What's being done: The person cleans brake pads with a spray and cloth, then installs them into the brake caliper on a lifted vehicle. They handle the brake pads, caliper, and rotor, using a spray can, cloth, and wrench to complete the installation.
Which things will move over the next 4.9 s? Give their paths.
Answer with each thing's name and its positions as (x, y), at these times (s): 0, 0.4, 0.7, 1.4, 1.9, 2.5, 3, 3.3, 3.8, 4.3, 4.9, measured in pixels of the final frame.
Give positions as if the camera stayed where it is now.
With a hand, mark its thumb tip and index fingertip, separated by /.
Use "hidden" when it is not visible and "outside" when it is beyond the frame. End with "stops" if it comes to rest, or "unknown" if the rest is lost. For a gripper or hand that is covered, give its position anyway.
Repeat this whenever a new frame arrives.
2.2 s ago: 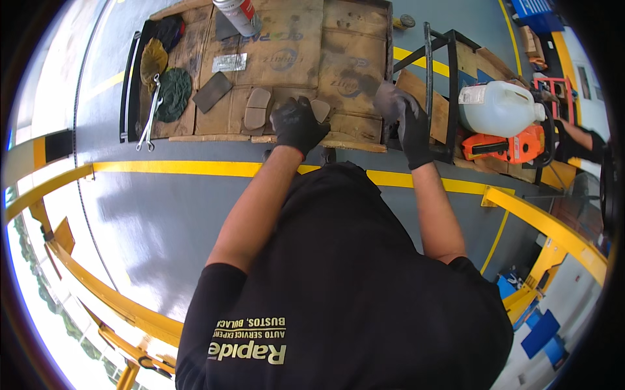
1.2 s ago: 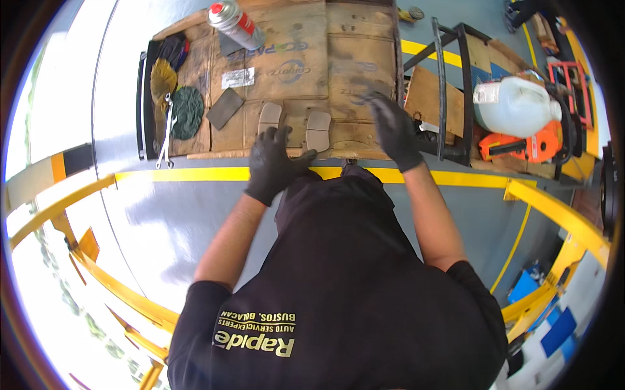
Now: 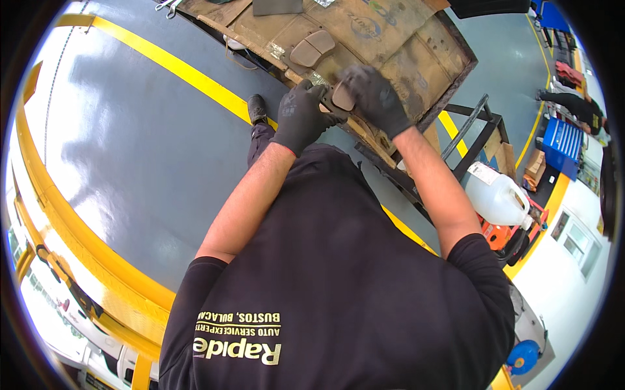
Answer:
grey sandpaper sheet: (350, 77) (340, 83) (359, 70) (351, 78) (344, 90) (350, 76) (352, 78) (358, 78) (366, 88) (367, 87) (363, 96)
right hand: (354, 88)/(346, 73) (345, 99)/(335, 85) (355, 86)/(350, 75) (351, 88)/(348, 77) (347, 96)/(345, 86) (348, 90)/(348, 76) (345, 96)/(345, 82) (356, 89)/(348, 75) (360, 102)/(355, 87) (356, 100)/(355, 86) (354, 115)/(360, 95)

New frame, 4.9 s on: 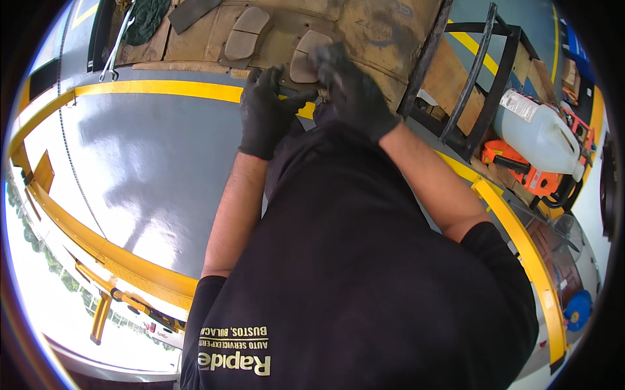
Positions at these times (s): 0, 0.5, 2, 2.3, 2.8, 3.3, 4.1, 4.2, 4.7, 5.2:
grey sandpaper sheet: (328, 57) (358, 18) (302, 35) (308, 29) (312, 32) (318, 30) (316, 45) (315, 51) (317, 56) (354, 65)
left hand: (312, 95)/(280, 72) (312, 94)/(278, 71) (322, 81)/(294, 59) (321, 81)/(296, 60) (325, 83)/(299, 59) (322, 81)/(296, 55) (323, 78)/(299, 57) (322, 77)/(299, 59) (325, 74)/(304, 60) (323, 72)/(299, 55)
right hand: (329, 81)/(322, 58) (360, 16)/outside (310, 43)/(293, 22) (313, 43)/(306, 21) (314, 42)/(310, 20) (318, 40)/(310, 18) (322, 49)/(311, 29) (323, 50)/(311, 34) (326, 55)/(312, 44) (357, 68)/(353, 55)

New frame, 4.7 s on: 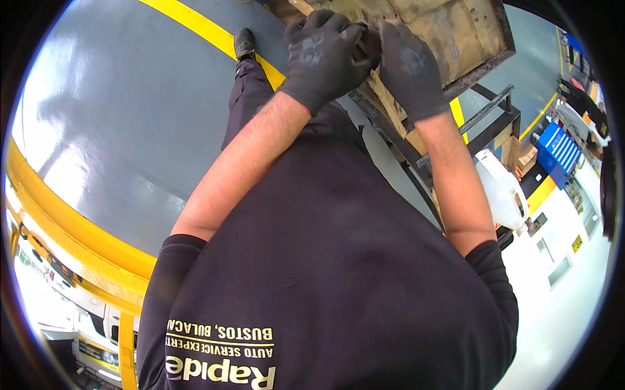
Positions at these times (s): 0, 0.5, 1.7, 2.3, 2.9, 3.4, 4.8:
grey sandpaper sheet: (376, 39) (400, 67) outside outside hidden hidden hidden
brake pad: (368, 42) (380, 35) (382, 40) stops
left hand: (370, 57)/(359, 34) (370, 55)/(360, 27) (332, 1)/outside outside outside outside (324, 20)/outside
right hand: (384, 44)/(380, 27) (401, 70)/(406, 59) outside outside outside outside unknown

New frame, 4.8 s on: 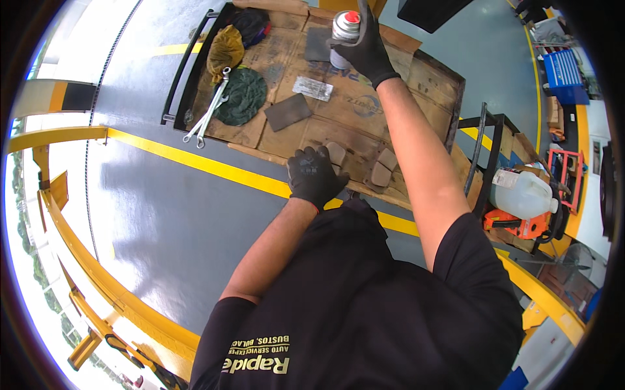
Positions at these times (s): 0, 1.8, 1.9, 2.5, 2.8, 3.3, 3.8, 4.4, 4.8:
red and silver spray can: (344, 41) (373, 255) (374, 253) (379, 230) (385, 244) (377, 244) (357, 237) (353, 245) (357, 239)
left hand: (345, 177)/(320, 150) (336, 256)/(339, 237) (304, 241)/(302, 230) (259, 233)/(254, 234) (263, 206)/(259, 207) (263, 210)/(259, 213) (258, 209)/(255, 210) stops
right hand: (334, 32)/outside (365, 241)/(390, 222) (366, 240)/(392, 222) (376, 211)/(403, 195) (377, 227)/(403, 207) (366, 229)/(390, 205) (335, 229)/(355, 200) (333, 234)/(347, 205) (336, 226)/(357, 197)

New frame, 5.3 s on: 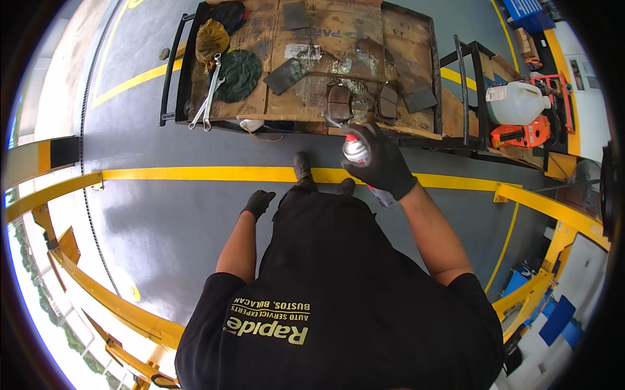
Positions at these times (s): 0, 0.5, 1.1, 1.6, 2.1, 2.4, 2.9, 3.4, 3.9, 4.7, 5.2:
brake pad: (388, 102) (388, 102) (388, 102) (388, 102) (380, 99) (391, 112) (288, 92) (157, 99) (117, 110) (100, 41) (108, 35)
brake pad: (339, 103) (339, 103) (339, 103) (331, 110) (337, 105) (321, 93) (225, 101) (152, 101) (108, 112) (94, 44) (104, 35)
red and silver spray can: (367, 168) (389, 165) (412, 31) (351, 17) stops
silver wrench: (210, 95) (210, 95) (210, 95) (210, 95) (210, 95) (210, 95) (210, 95) (210, 95) (251, 85) outside outside
left hand: (274, 194)/(270, 195) (265, 109)/(258, 113) (324, 106)/(306, 95) (313, 106)/(309, 110) (326, 108)/(321, 108) (313, 95)/(314, 92) (226, 81)/(246, 81) (172, 119)/(173, 105) (119, 112)/(127, 103) (99, 45)/(105, 39) (115, 37)/(115, 33)
right hand: (347, 161)/(351, 125) (370, 154)/(380, 117) (403, 26)/outside (391, 32)/(412, 8) (363, 114)/(393, 87) (385, 96)/(394, 99) (294, 100)/(309, 77) (163, 126)/(166, 83) (236, 103)/(264, 89) outside/(243, 0) outside

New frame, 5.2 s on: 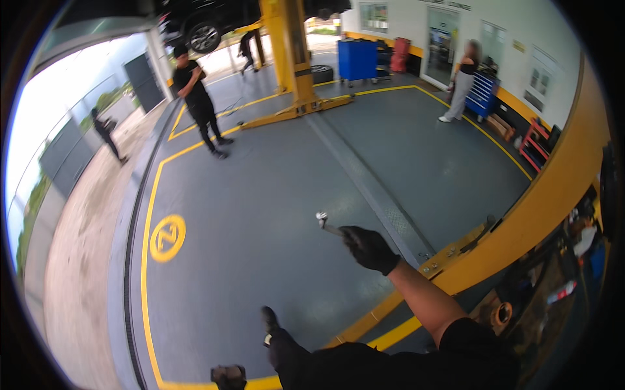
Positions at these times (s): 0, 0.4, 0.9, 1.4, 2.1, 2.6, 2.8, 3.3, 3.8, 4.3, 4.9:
brake pad: (228, 373) (214, 222) (244, 151) (256, 118) (306, 72) (332, 62) (340, 57) (351, 56) (354, 46) (353, 37) (347, 33)
brake pad: (228, 380) (214, 238) (241, 166) (255, 132) (304, 83) (331, 72) (338, 66) (349, 63) (352, 52) (352, 42) (346, 38)
silver wrench: (336, 230) (338, 222) (339, 218) (344, 128) (357, 119) (378, 107) (385, 99) (398, 84) (375, 55) (358, 42) (358, 39)
left hand: (244, 374)/(232, 364) (213, 230)/(215, 227) (241, 160)/(243, 161) (257, 128)/(257, 129) (304, 80)/(305, 82) (331, 71)/(331, 72) (338, 64)/(339, 65) (349, 62)/(348, 63) (352, 51)/(351, 52) (351, 41)/(350, 42) (347, 37)/(347, 38)
right hand: (347, 241)/(345, 231) (357, 293)/(364, 297) (332, 222)/(338, 229) (339, 132)/(344, 136) (351, 121)/(352, 124) (372, 108)/(373, 111) (369, 102)/(369, 105) (395, 85)/(398, 87) (378, 55)/(378, 56) (361, 41)/(360, 41) (359, 39)/(359, 38)

